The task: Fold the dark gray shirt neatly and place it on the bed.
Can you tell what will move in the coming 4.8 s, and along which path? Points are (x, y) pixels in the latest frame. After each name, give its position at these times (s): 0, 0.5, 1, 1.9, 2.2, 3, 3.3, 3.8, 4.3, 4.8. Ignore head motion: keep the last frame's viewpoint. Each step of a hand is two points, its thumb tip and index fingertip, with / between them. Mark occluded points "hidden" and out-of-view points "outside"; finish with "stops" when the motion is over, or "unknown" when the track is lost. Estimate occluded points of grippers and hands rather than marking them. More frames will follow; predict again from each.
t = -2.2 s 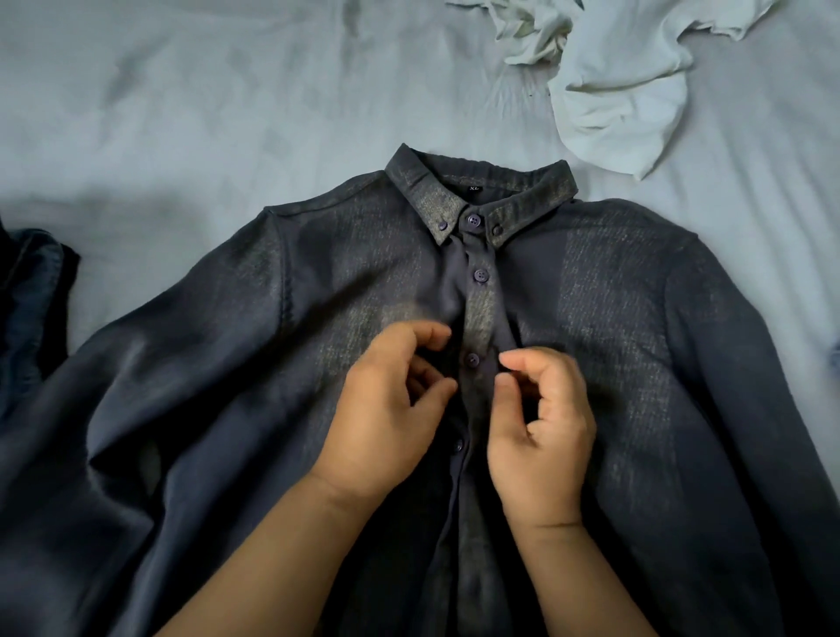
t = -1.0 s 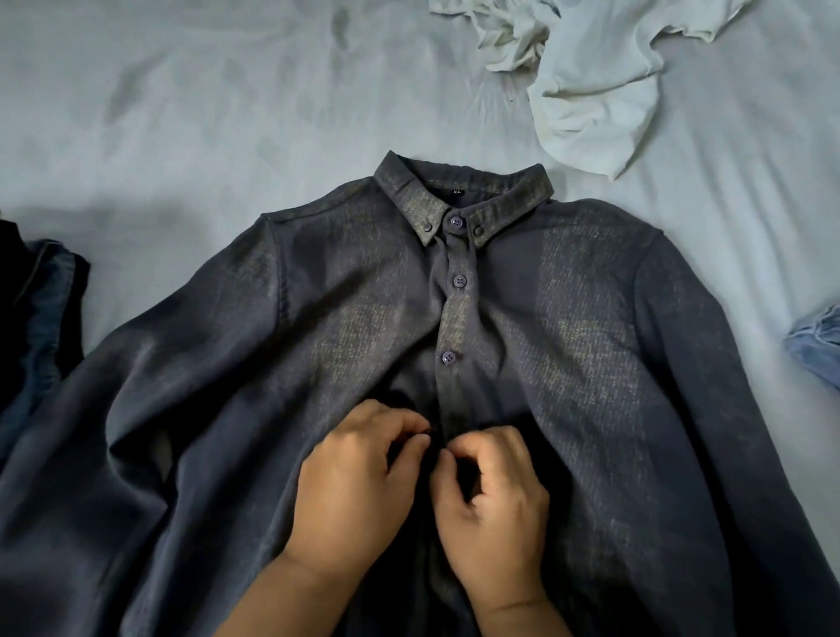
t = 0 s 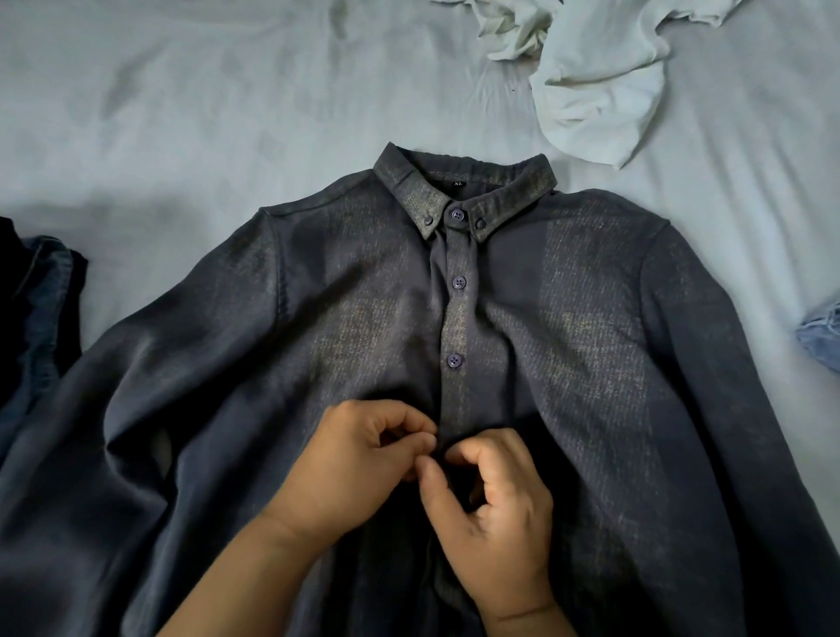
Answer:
dark gray button-up shirt: (444, 483) (451, 488) (452, 486) (446, 485) (447, 482) (453, 512) (449, 533) (454, 536) (450, 541) (448, 546)
left hand: (436, 431)/(438, 448) (445, 448)/(452, 455) (447, 445)/(455, 419) (440, 448)/(457, 438) (446, 429)/(446, 450) (411, 446)/(418, 411) (426, 613)/(421, 576) (420, 539)/(429, 504) (445, 568)/(443, 568) (437, 570)/(442, 592)
right hand: (423, 451)/(448, 461) (468, 444)/(464, 450) (477, 448)/(460, 448) (451, 450)/(452, 452) (449, 448)/(454, 454) (489, 447)/(472, 424) (457, 610)/(453, 593) (472, 575)/(474, 564) (461, 601)/(453, 572) (460, 606)/(442, 595)

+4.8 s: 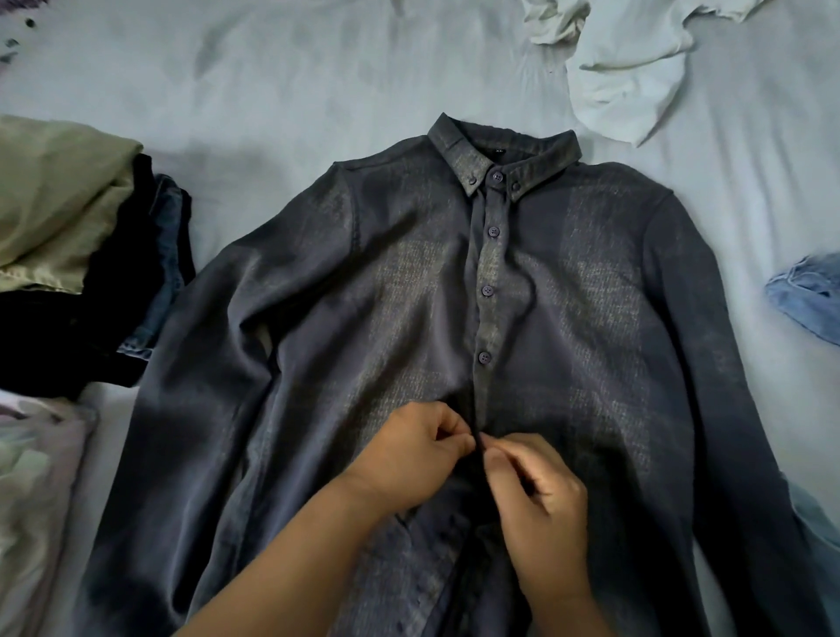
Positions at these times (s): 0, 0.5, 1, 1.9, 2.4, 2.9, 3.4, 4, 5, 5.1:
dark gray button-up shirt: (480, 414) (484, 414) (478, 417) (482, 418) (481, 422) (489, 459) (478, 447) stops
left hand: (470, 434)/(474, 445) (489, 436)/(480, 429) (462, 427)/(467, 414) (455, 461)/(463, 437) (439, 588)/(430, 550) outside (445, 549)/(456, 521) (458, 563)/(469, 572) (466, 561)/(468, 574) (469, 559)/(467, 570)
right hand: (489, 445)/(475, 442) (489, 448)/(483, 447) (485, 447)/(481, 451) (516, 472)/(499, 470) (441, 575)/(485, 543) outside (458, 574)/(480, 548) (492, 586)/(475, 564) (472, 573)/(475, 564) (472, 576)/(476, 568)

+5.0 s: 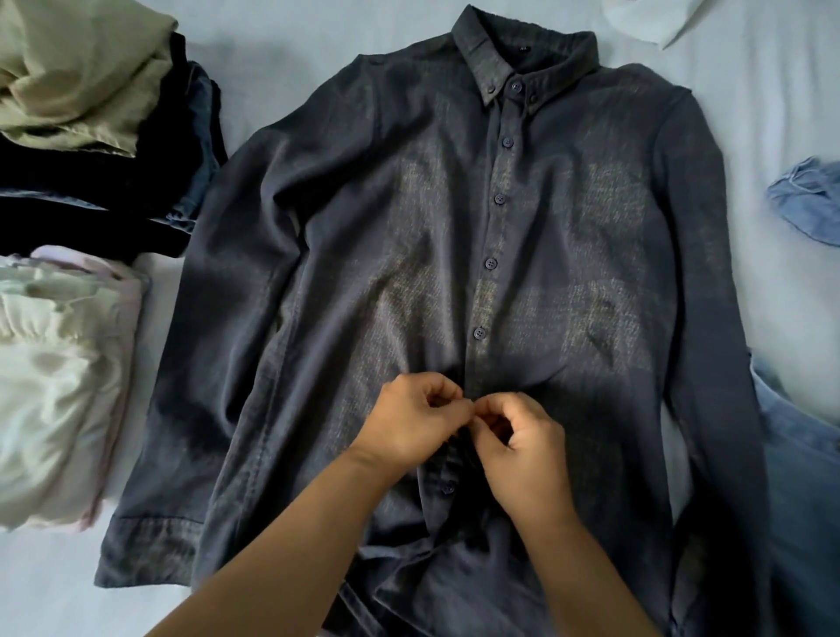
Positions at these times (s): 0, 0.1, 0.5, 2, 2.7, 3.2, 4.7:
left hand: (465, 405)/(466, 410) (467, 403)/(466, 407) (459, 402)/(462, 401) (443, 612)/(421, 560) (450, 498)/(451, 493) (437, 504)/(438, 499) (447, 492)/(443, 496)
right hand: (470, 418)/(473, 409) (469, 419)/(474, 411) (465, 416)/(470, 412) (466, 589)/(467, 546) (473, 526)/(466, 512) (455, 509)/(449, 495) (449, 512)/(450, 510)

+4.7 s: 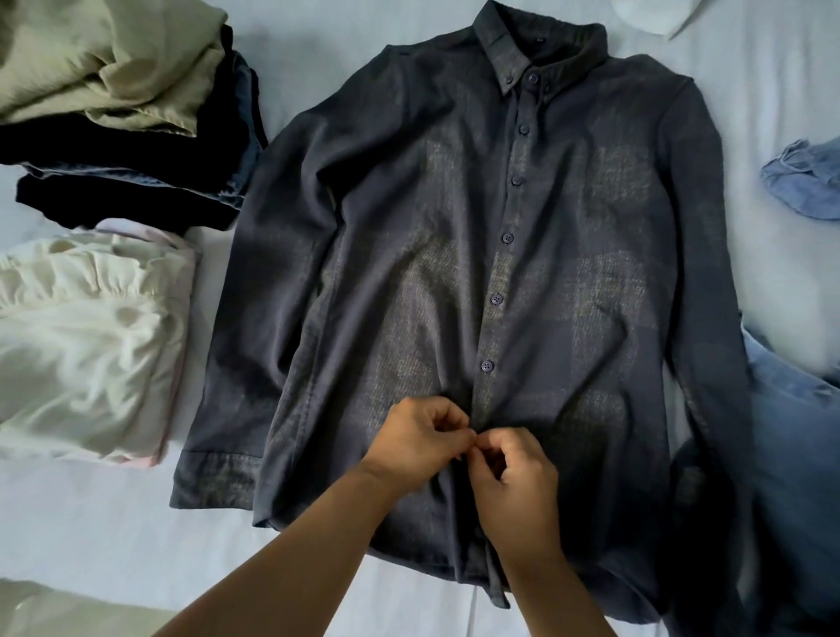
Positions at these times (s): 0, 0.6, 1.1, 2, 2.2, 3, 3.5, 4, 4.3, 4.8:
dark gray button-up shirt: (497, 289) (499, 289) (494, 289) (482, 294) (483, 296) (521, 330) (530, 335) (522, 320) (556, 336) (524, 321)
left hand: (472, 433)/(470, 434) (476, 450)/(472, 406) (308, 504)/(309, 441) (207, 545)/(237, 471) (248, 519)/(268, 480) (590, 589)/(649, 539) (568, 573)/(560, 528) (567, 554)/(565, 538) (599, 517)/(574, 495) (454, 431)/(458, 430)
right hand: (474, 450)/(475, 448) (492, 446)/(480, 437) (364, 540)/(376, 477) (352, 547)/(350, 530) (449, 529)/(444, 506) outside/(695, 571) (622, 631)/(608, 571) outside/(771, 574) outside (579, 567)/(614, 565)

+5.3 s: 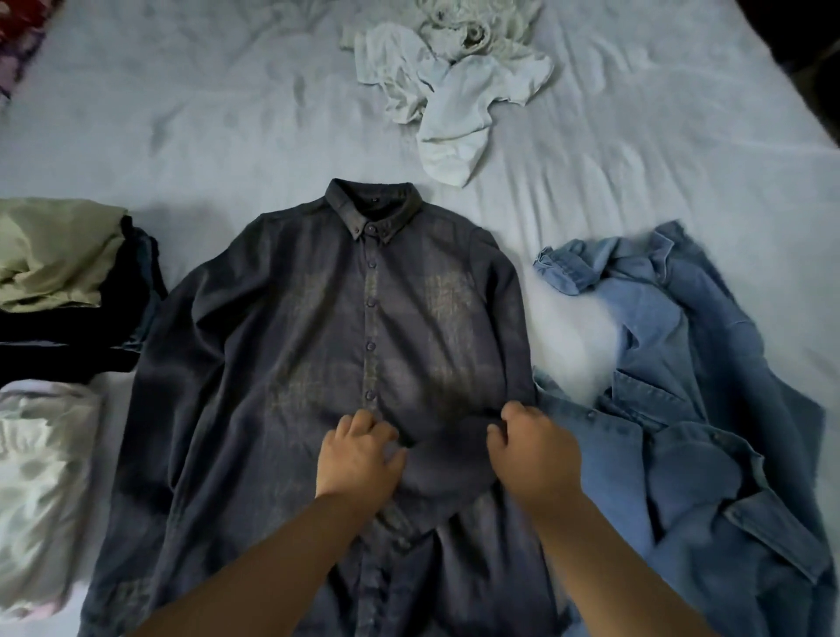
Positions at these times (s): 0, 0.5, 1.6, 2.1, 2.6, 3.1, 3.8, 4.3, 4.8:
dark gray button-up shirt: (370, 394) (373, 377) (397, 337) (393, 345) (373, 363) (367, 388) (349, 388) stops
left hand: (404, 456)/(393, 450) (407, 408)/(394, 407) (487, 210)/(489, 212) (517, 317)/(497, 308) (359, 369)/(357, 371) (434, 499)/(399, 457) (278, 428)/(315, 437) (222, 421)/(227, 441) (216, 503)/(181, 443)
right hand: (493, 416)/(507, 416) (508, 327)/(526, 314) (554, 298)/(561, 275) (549, 292)/(564, 290) (502, 319)/(499, 311) (439, 402)/(452, 397) (307, 459)/(281, 425) (364, 433)/(346, 377) (325, 418)/(333, 399)

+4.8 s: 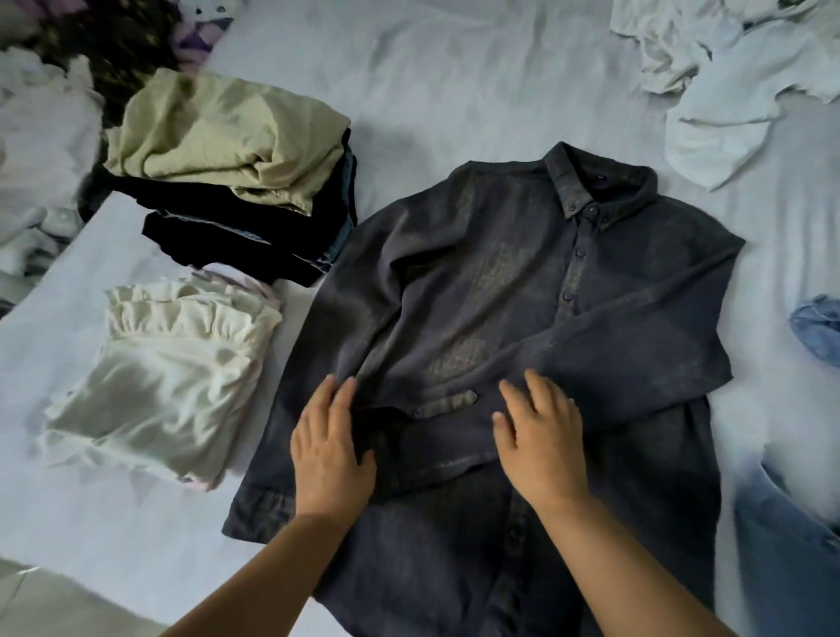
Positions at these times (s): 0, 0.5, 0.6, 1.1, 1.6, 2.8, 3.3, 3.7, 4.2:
dark gray button-up shirt: (535, 394) (529, 392) (528, 393) (522, 393) stops
left hand: (362, 453)/(348, 382) (351, 449)/(357, 432) (345, 440)/(348, 413) (360, 420)/(365, 418) (365, 425)/(373, 427) (374, 419)/(377, 420) (357, 419)/(367, 409) (361, 420)/(366, 414) (366, 410)/(372, 423)
right hand: (497, 413)/(503, 393) (427, 464)/(430, 433) (385, 454)/(390, 453) (383, 445)/(378, 448) (387, 429)/(384, 429) (382, 411)/(372, 410) (377, 424)/(378, 422) (375, 441)/(376, 445) (384, 425)/(387, 430)

